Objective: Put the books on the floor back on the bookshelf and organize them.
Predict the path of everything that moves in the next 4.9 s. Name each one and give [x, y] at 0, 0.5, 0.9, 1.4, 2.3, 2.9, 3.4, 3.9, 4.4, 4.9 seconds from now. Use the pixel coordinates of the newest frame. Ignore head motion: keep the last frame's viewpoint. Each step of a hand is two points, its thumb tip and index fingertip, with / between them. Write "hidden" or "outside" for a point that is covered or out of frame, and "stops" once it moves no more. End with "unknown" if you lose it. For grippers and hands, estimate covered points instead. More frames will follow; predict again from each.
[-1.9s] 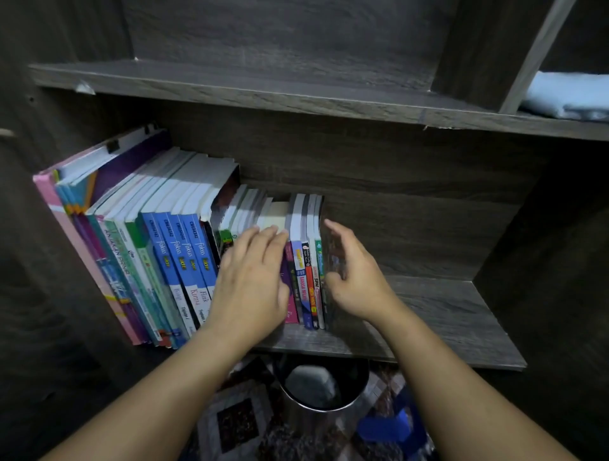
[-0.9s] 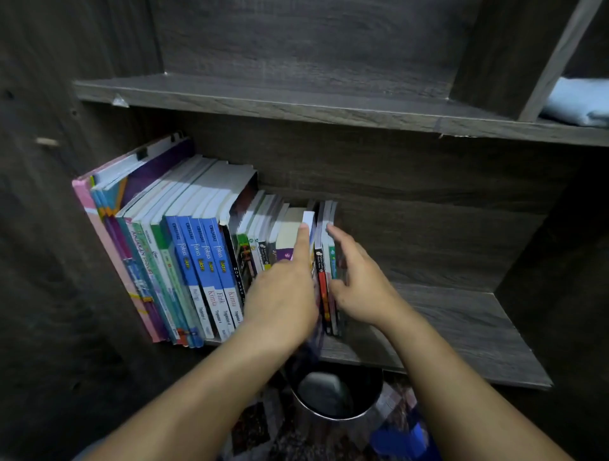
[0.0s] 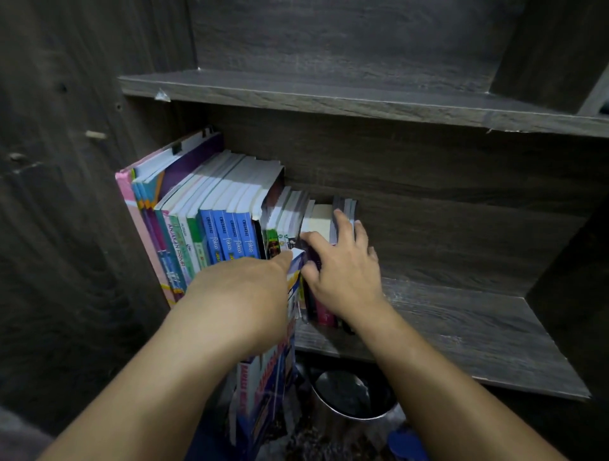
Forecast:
blue illustrated paperback: [271, 366] [300, 328] [311, 290] [322, 211] [313, 212] stops
white paperback with yellow stripes: [354, 284] [354, 284] [354, 284] [354, 284] [354, 284] [354, 284] [360, 235] [349, 313] [285, 331] [302, 329]
colorful comic book with green spine: [351, 211] [379, 210] [382, 213] [384, 214] [381, 273] [381, 273] [381, 273] [373, 261] [358, 212] [399, 214]
dark Thailand book: [339, 205] [363, 205] [365, 205] [364, 208] [352, 289] stops
thick purple and pink novel: [321, 261] [344, 272] [347, 273] [349, 274] [342, 224] [342, 224] [342, 224] [342, 224] [330, 266] [359, 279]
small gray paperback: [307, 219] [330, 257] [333, 258] [332, 259] [320, 218] [320, 218] [320, 218] [320, 218] [320, 218] [343, 264]
left hand: [265, 300]/[292, 235] [285, 272]/[306, 212] [289, 245]/[297, 182] [317, 234]/[315, 183] [337, 285]/[337, 228] [363, 280]/[352, 229] [367, 276]/[364, 271] [339, 272]/[353, 201] [274, 276]/[295, 219] [292, 273]/[313, 209]
right hand: [308, 263]/[305, 236] [340, 261]/[334, 241] [344, 263]/[335, 240] [345, 266]/[334, 239] [383, 274]/[371, 226] [377, 274]/[371, 230] [378, 281]/[369, 233] [357, 284]/[362, 216] [314, 270]/[309, 228] [345, 249]/[353, 241]

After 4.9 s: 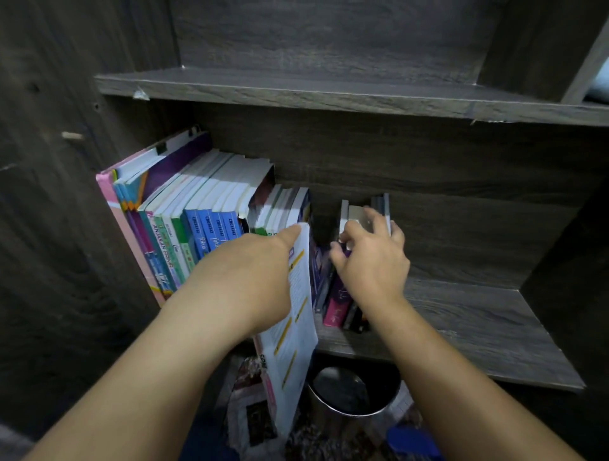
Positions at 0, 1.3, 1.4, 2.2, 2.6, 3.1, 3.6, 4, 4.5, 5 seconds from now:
white paperback with yellow stripes: [290, 328] [317, 216] stops
colorful comic book with green spine: [386, 209] [359, 272] [359, 272] [422, 330] [417, 336] [397, 290] [357, 256] [367, 264] [373, 252] [298, 322]
thick purple and pink novel: [346, 276] [346, 231] stops
small gray paperback: [333, 261] hidden hidden [317, 220] stops
left hand: [280, 271]/[300, 206] [336, 275]/[333, 218] [360, 273]/[343, 226] [355, 291]/[354, 254] [334, 286]/[337, 252] [336, 277]/[333, 246] [319, 266]/[322, 234] [377, 256]/[348, 227] [370, 286]/[366, 217] [303, 264]/[329, 205]
right hand: [335, 246]/[344, 238] [397, 242]/[379, 228] [397, 247]/[379, 236] [402, 345]/[374, 313] [439, 400]/[393, 326] [431, 317]/[410, 287] [349, 288]/[363, 232] [387, 292]/[369, 259] [390, 288]/[365, 257] [345, 255]/[339, 220]

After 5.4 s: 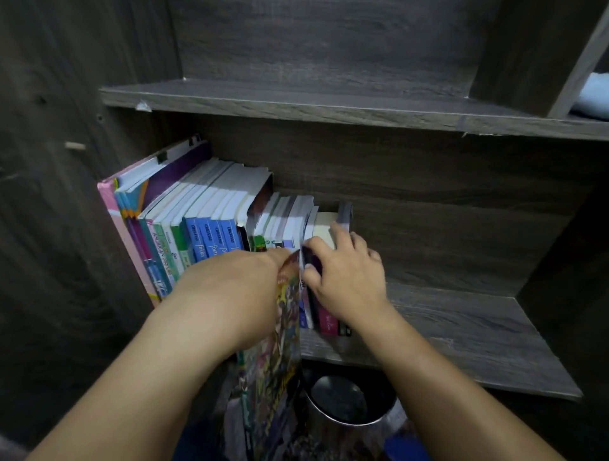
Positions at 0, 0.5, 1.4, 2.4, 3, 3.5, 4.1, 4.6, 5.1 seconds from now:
colorful comic book with green spine: [274, 352] [313, 271] [309, 250] stops
red and black paperback: [346, 217] [371, 215] [363, 295] [364, 263] [365, 289] [271, 335] [307, 305] [326, 255] [315, 251]
dark Thailand book: [341, 293] [341, 293] [341, 293] [341, 293] [341, 293] [360, 258] [384, 215] [385, 215] [360, 279]
thick purple and pink novel: [326, 276] [355, 281] [351, 240] [351, 240] [351, 240] [334, 275] [362, 289] [364, 290] [340, 282]
small gray paperback: [311, 226] [337, 267] [317, 225] [317, 225] [317, 225] [317, 225] [348, 270] [353, 265] [327, 240]
left hand: [275, 289]/[300, 232] [289, 251]/[305, 182] [343, 294]/[346, 237] [367, 278]/[354, 258] [357, 267]/[345, 213] [280, 266]/[280, 224] [298, 257]/[313, 201] [337, 265]/[310, 220] [317, 286]/[312, 231]
right hand: [307, 263]/[309, 240] [343, 254]/[350, 246] [400, 247]/[381, 244] [402, 301]/[378, 270] [383, 282]/[361, 251] [315, 281]/[309, 226] [355, 250]/[359, 240] [357, 240]/[354, 247] [385, 240]/[374, 239]

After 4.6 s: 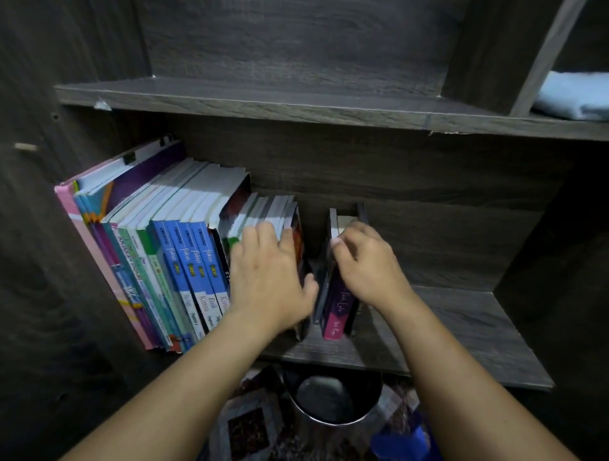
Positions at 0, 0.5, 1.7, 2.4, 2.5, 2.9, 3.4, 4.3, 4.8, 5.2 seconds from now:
red and black paperback: [299, 257] [287, 253] stops
dark Thailand book: [362, 214] [339, 279] [340, 290] [272, 356] [285, 345] [314, 253] [312, 276] stops
thick purple and pink novel: [341, 290] [319, 283] [319, 283] [343, 283] [347, 283] [349, 283] [348, 284] [349, 282] [345, 282] [328, 280]
small gray paperback: [327, 266] [299, 242] [299, 242] [299, 242] [299, 242] [299, 242] [299, 242] [299, 242] [295, 251] [284, 356]
left hand: [313, 266]/[286, 221] [296, 287]/[289, 231] [324, 295]/[325, 217] [273, 312]/[312, 249] [285, 299]/[319, 233] [315, 254]/[312, 207] [311, 289]/[296, 223] [292, 277]/[282, 257] [304, 288]/[295, 241] [275, 302]/[278, 252]
right hand: [334, 240]/[332, 247] [363, 239]/[352, 239] [358, 301]/[339, 301] [332, 262]/[347, 242] [345, 261]/[358, 233] [346, 261]/[356, 228] [346, 259]/[354, 226] [351, 257]/[359, 226] [338, 257]/[348, 225] [324, 256]/[335, 223]

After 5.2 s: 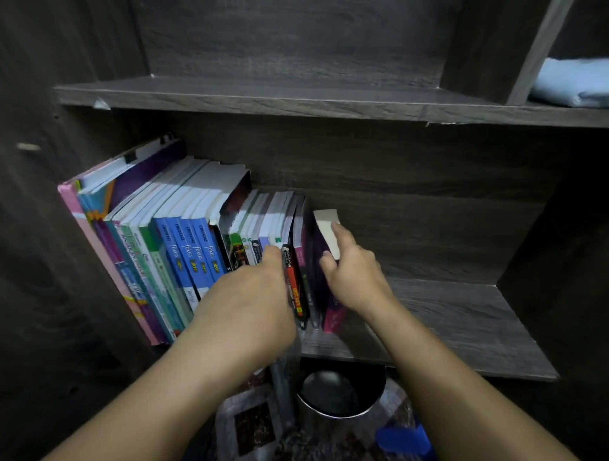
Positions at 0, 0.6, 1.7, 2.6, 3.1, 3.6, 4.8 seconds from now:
thick purple and pink novel: [329, 274] [349, 274] [346, 274] [315, 269] stops
small gray paperback: [284, 347] [305, 278] [311, 249] [253, 361] [317, 290] [379, 281] [324, 215]
yellow and black paperback: [256, 249] [256, 249] [256, 249] [256, 249] [256, 249] hidden [257, 265]
left hand: [276, 296]/[278, 246] [304, 259]/[307, 209] [303, 287]/[299, 246] [256, 301]/[279, 244] [306, 253]/[298, 199] [297, 237]/[293, 215] [259, 270]/[241, 216]
right hand: [325, 250]/[335, 218] [352, 249]/[365, 220] [341, 258]/[358, 218] [323, 266]/[324, 223] [335, 364]/[324, 251] [399, 299]/[398, 313] [304, 275]/[296, 215]

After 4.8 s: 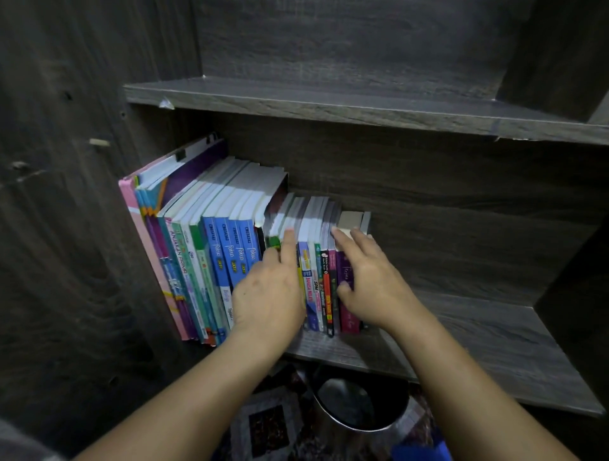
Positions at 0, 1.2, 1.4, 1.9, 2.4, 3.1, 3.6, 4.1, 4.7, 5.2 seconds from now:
red and black paperback: [327, 290] [332, 298] [341, 298] [347, 283] [350, 290] [325, 289] stops
dark Thailand book: [334, 290] [339, 308] [348, 313] [356, 304] [358, 291] [333, 286] stops
thick purple and pink novel: [348, 278] [353, 278] [360, 279] [368, 279] [368, 282] [348, 278] stops
small gray paperback: [365, 223] [369, 224] [376, 224] [385, 226] [389, 224] [367, 265] [362, 261] [362, 261] [359, 260] [361, 224]
yellow and black paperback: [299, 271] [293, 314] [278, 348] [324, 278] [331, 281] [319, 289] stops
left hand: [296, 275]/[284, 220] [287, 279]/[289, 222] [272, 286]/[291, 226] [303, 244]/[306, 177] [328, 307]/[316, 222] [333, 304]/[302, 225] [292, 293]/[279, 224] [283, 286]/[253, 212] [264, 317]/[243, 218] [287, 282]/[277, 235]
right hand: [340, 283]/[336, 222] [320, 263]/[326, 235] [336, 266]/[341, 239] [348, 268]/[352, 239] [363, 294]/[356, 234] [348, 318]/[372, 254] [344, 329]/[369, 261] [331, 327]/[354, 258] [315, 297]/[361, 215] [318, 294]/[328, 215]

